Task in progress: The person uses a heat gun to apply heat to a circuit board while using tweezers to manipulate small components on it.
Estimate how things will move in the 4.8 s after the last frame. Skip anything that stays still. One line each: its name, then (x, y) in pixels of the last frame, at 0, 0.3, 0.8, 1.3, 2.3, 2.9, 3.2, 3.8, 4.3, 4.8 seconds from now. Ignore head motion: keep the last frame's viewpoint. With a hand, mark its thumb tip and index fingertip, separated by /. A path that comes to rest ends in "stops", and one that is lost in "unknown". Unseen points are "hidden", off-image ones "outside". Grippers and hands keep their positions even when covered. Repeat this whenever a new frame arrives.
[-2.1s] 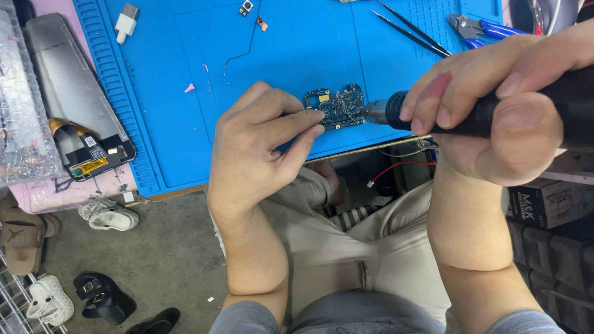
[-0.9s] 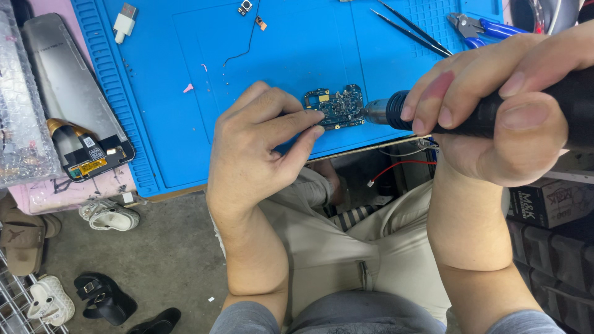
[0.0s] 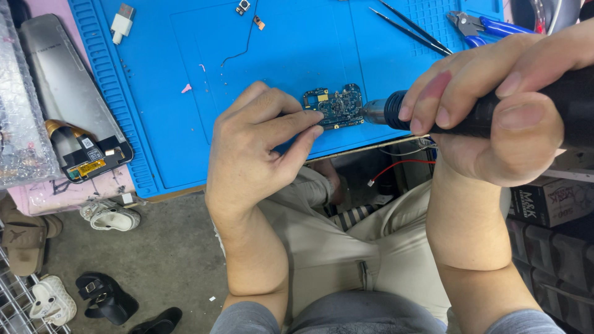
right hand: (524, 103)/(507, 87) (525, 102)/(509, 87) (527, 101)/(510, 85) (523, 99)/(509, 85) (521, 108)/(510, 91) (525, 103)/(513, 89) (515, 112)/(503, 94) (520, 103)/(509, 88) stops

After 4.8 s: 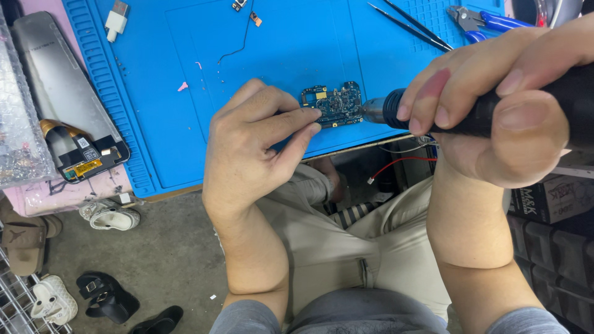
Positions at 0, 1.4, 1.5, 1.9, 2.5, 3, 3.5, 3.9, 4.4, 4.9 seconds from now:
right hand: (522, 100)/(508, 85) (515, 110)/(505, 89) (505, 109)/(506, 87) (520, 103)/(513, 89) (515, 99)/(511, 86) (524, 101)/(513, 89) (520, 101)/(509, 86) (524, 102)/(512, 85) (493, 109)/(510, 88) (523, 105)/(511, 90)

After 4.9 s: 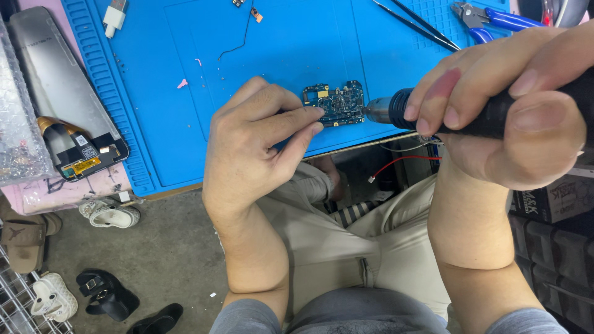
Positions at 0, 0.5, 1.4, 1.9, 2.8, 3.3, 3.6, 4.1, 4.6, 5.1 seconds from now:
black heat gun: (490, 114) (490, 114) (489, 114) (488, 113) (485, 116) (487, 116) (484, 115) (487, 114) (490, 112) (565, 99)
right hand: (533, 106)/(520, 90) (532, 105)/(517, 90) (530, 101)/(516, 87) (530, 104)/(516, 85) (523, 107)/(513, 90) (523, 108)/(514, 94) (518, 107)/(513, 90) (528, 102)/(515, 85) (516, 93)/(523, 73) (528, 88)/(528, 67)

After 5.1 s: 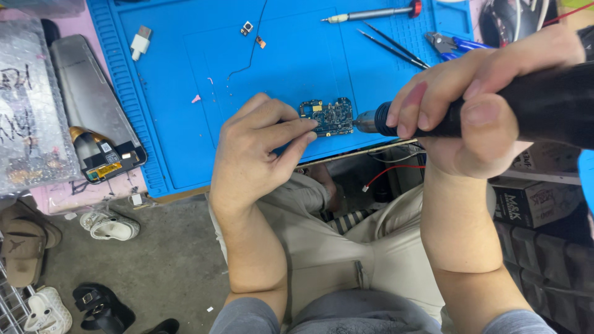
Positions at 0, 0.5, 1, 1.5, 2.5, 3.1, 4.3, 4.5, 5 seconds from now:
black heat gun: (510, 108) (543, 107) (547, 101) (556, 95) (593, 76) (579, 72) (580, 63) (577, 64) (568, 70)
left hand: (313, 135)/(314, 124) (310, 134)/(310, 124) (313, 140)/(314, 128) (312, 135)/(313, 123) (314, 129)/(314, 117) (315, 127)/(315, 117) (312, 122)/(312, 112) stops
right hand: (482, 99)/(483, 82) (459, 104)/(465, 86) (465, 97)/(473, 81) (466, 92)/(472, 80) (483, 73)/(497, 50) (479, 68)/(492, 47) (481, 58)/(497, 41) (480, 62)/(492, 44) (473, 66)/(486, 49)

